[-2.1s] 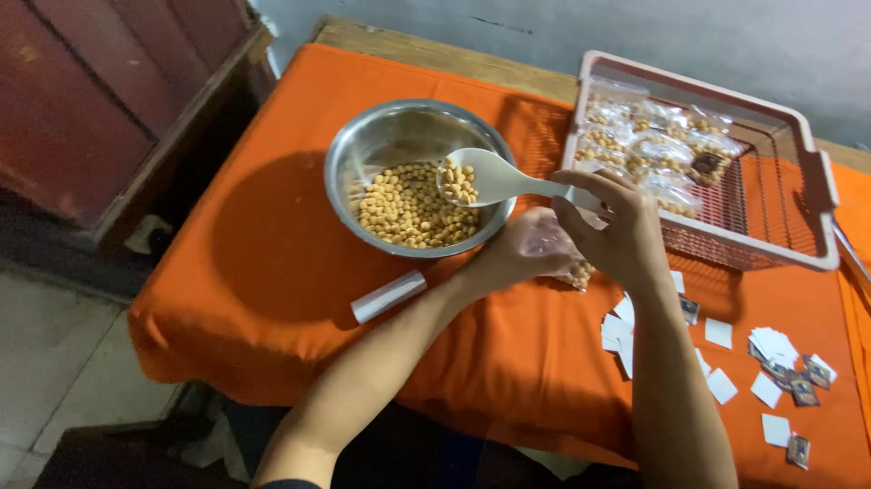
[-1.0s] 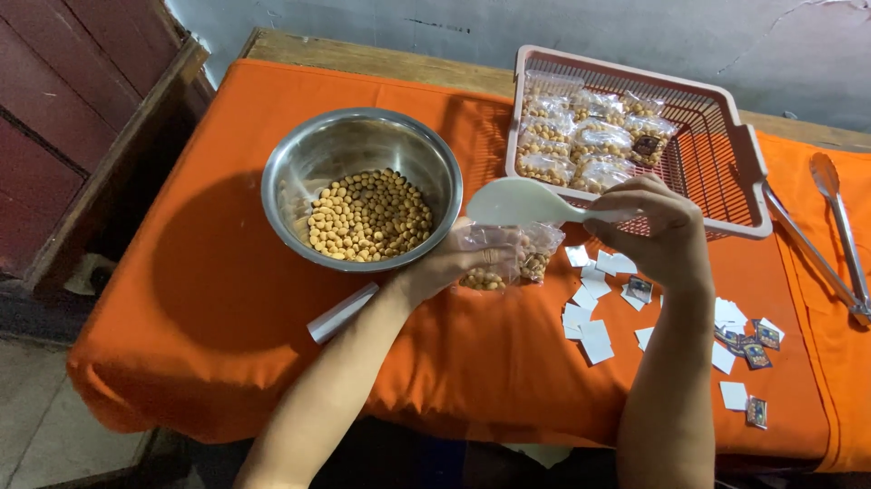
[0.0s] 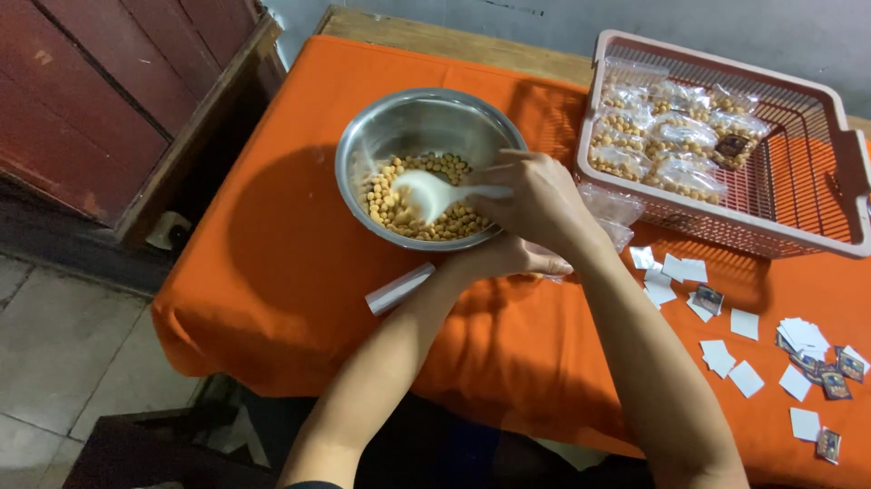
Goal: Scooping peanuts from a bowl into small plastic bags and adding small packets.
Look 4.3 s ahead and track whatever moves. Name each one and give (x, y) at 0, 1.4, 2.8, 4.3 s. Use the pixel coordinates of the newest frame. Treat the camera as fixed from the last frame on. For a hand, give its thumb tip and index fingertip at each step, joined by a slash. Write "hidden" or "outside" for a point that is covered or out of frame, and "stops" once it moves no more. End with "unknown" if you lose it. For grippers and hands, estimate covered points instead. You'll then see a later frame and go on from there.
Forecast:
white plastic scoop: (438, 196) (518, 166) (480, 151) (522, 159)
left hand: (571, 267)/(564, 210) (566, 279)/(581, 230) (571, 264)/(573, 226) (575, 266)/(585, 223)
right hand: (470, 195)/(464, 181) (563, 193)/(569, 180) (508, 170)/(508, 159) (573, 196)/(573, 177)

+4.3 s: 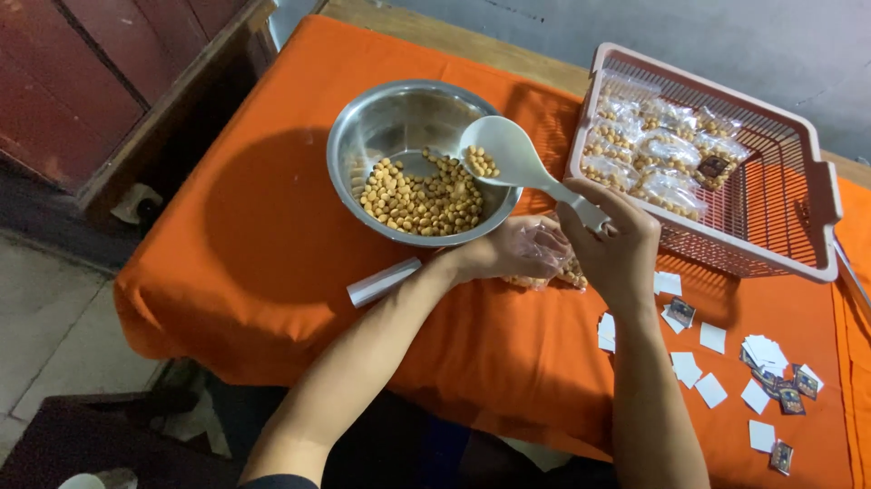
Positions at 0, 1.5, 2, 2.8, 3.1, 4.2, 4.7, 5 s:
white plastic scoop: (517, 162) (590, 216) (592, 214) (479, 147) (467, 207) (588, 216) stops
left hand: (560, 273)/(571, 231) (563, 270)/(559, 234) (555, 272)/(552, 235) (555, 272)/(559, 235) (560, 273)/(557, 228) (565, 273)/(566, 234) stops
right hand: (564, 203)/(566, 184) (628, 244)/(643, 230) (628, 244)/(647, 228) (520, 174)/(520, 180) (495, 201)/(505, 194) (628, 243)/(639, 229) (625, 247)/(641, 235) (627, 247)/(643, 235)

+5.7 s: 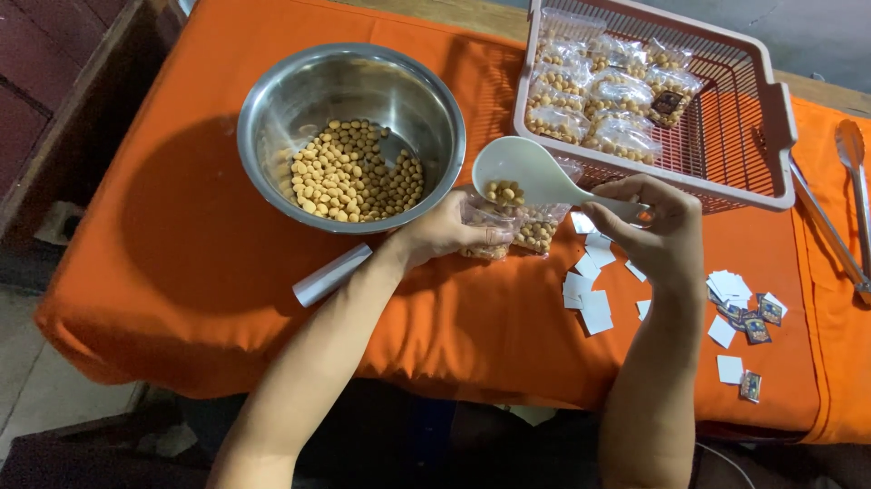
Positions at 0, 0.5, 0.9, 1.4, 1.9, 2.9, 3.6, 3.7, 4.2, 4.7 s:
white plastic scoop: (538, 181) (550, 160) (509, 133) (378, 141) (389, 150) (402, 153) stops
small clear bag of peanuts: (487, 228) (504, 239) (521, 234) (506, 250) (487, 287) (514, 248) (531, 248) (516, 277) (525, 280) (512, 242)
left hand: (520, 251)/(514, 216) (529, 238)/(542, 197) (538, 276)/(545, 210) (499, 250)/(502, 210) (380, 285)/(368, 280) (372, 284)/(362, 266) (385, 305)/(382, 293) (447, 329)/(430, 292) (546, 308)/(546, 252) (535, 265)/(546, 211)
right hand: (580, 205)/(595, 190) (605, 190)/(608, 180) (556, 182)/(565, 158) (426, 167)/(413, 148) (422, 173)/(425, 153) (538, 234)/(540, 213) (555, 249)/(547, 244) (539, 283)/(532, 276) (554, 280)/(554, 281) (521, 255)/(521, 248)

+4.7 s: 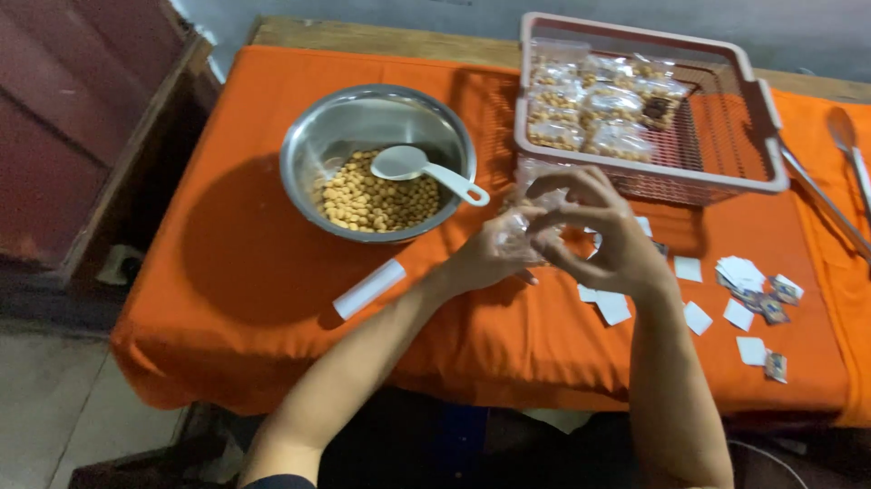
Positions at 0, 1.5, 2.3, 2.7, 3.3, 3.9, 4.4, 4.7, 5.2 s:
white plastic scoop: (418, 167) (457, 155) (525, 159) (550, 169) (539, 174) (541, 173) (535, 177) (535, 182) (547, 158)
small clear bag of peanuts: (523, 234) (509, 229) (501, 224) (506, 232) (505, 232) (507, 228) (504, 229) stops
left hand: (546, 256)/(552, 208) (536, 247)/(533, 208) (531, 232)/(524, 199) (532, 241)/(528, 213) (536, 234)/(531, 222) (534, 238)/(527, 213) (533, 246)/(526, 217) (527, 248)/(517, 225) (530, 238)/(527, 205)
right hand: (530, 239)/(530, 234) (507, 169)/(497, 144) (576, 177)/(573, 157) (598, 186)/(603, 165) (586, 194)/(594, 173) (586, 194)/(597, 175) (580, 198)/(591, 181) (579, 202)/(590, 186) (587, 189)/(591, 184)

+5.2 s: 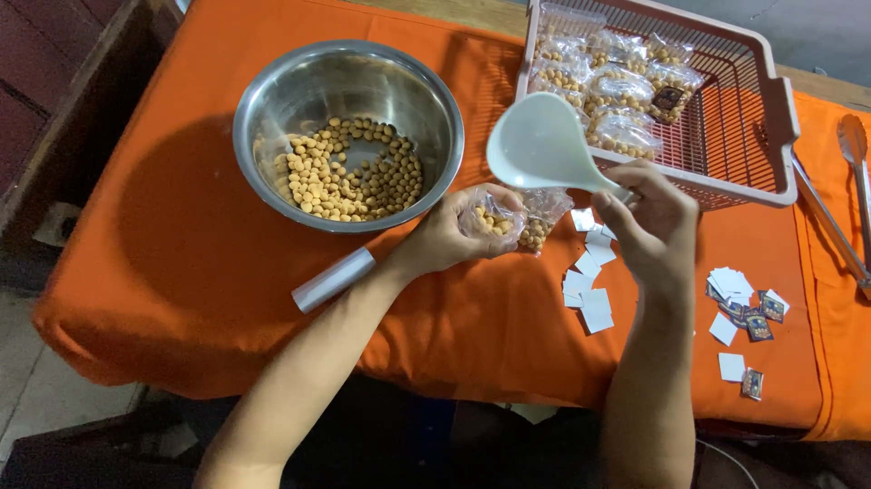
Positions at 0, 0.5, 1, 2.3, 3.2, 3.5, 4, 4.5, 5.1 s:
white plastic scoop: (550, 151) (534, 186) (563, 172) (458, 146) (555, 189) (557, 193) (557, 198) (511, 172) (520, 259)
small clear bag of peanuts: (491, 221) (500, 228) (504, 236) (486, 230) (493, 253) (495, 254) (492, 257) (491, 248) hidden
left hand: (521, 241)/(521, 203) (527, 254)/(525, 221) (517, 264)/(515, 229) (502, 256)/(507, 218) (517, 272)/(519, 239) (517, 273)/(518, 238) (507, 280)/(520, 237) (516, 275)/(517, 232) (500, 263)/(522, 236)
right hand: (592, 191)/(596, 186) (516, 230)/(539, 241) (528, 213)/(543, 228) (519, 161)/(526, 146) (614, 222)/(630, 203) (616, 224)/(632, 208) (614, 230)/(633, 222) (518, 263)/(546, 208) (535, 261)/(525, 229)

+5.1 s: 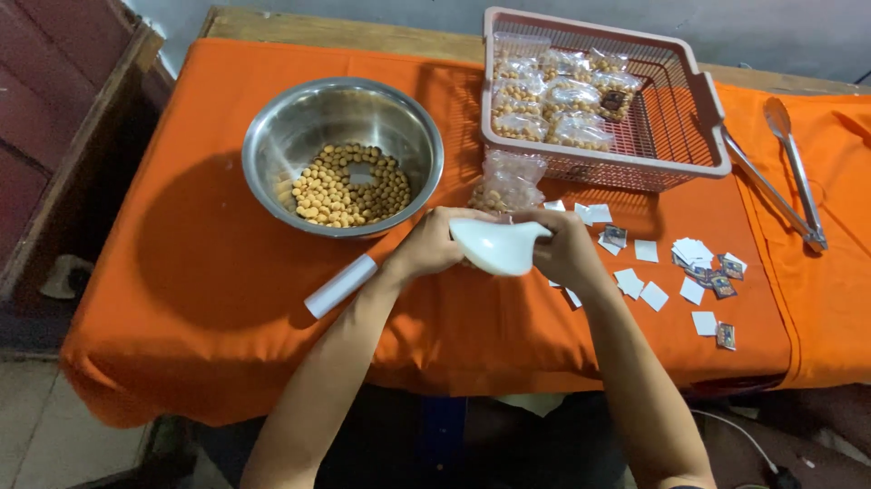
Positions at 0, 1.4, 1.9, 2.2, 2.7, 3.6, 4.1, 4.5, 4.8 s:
white plastic scoop: (504, 244) (512, 152) (491, 226) (439, 175) (356, 192) (486, 155) (510, 157) stops
small clear bag of peanuts: hidden (469, 246) (469, 195) (485, 212) (473, 232) (473, 214) stops
left hand: (486, 246)/(502, 222) (477, 251)/(476, 232) (489, 218)/(494, 189) (487, 234)/(477, 197) (488, 240)/(475, 198) (472, 216)/(479, 200) (481, 210)/(478, 199) (479, 215)/(485, 198) (476, 213)/(479, 191)
right hand: (516, 245)/(504, 217) (526, 181)/(542, 163) (533, 203)/(501, 182) (488, 194)/(478, 145) (382, 184)/(378, 173) (536, 168)/(533, 149) (552, 176)/(557, 153) (556, 174)/(565, 154) (555, 175)/(565, 155)

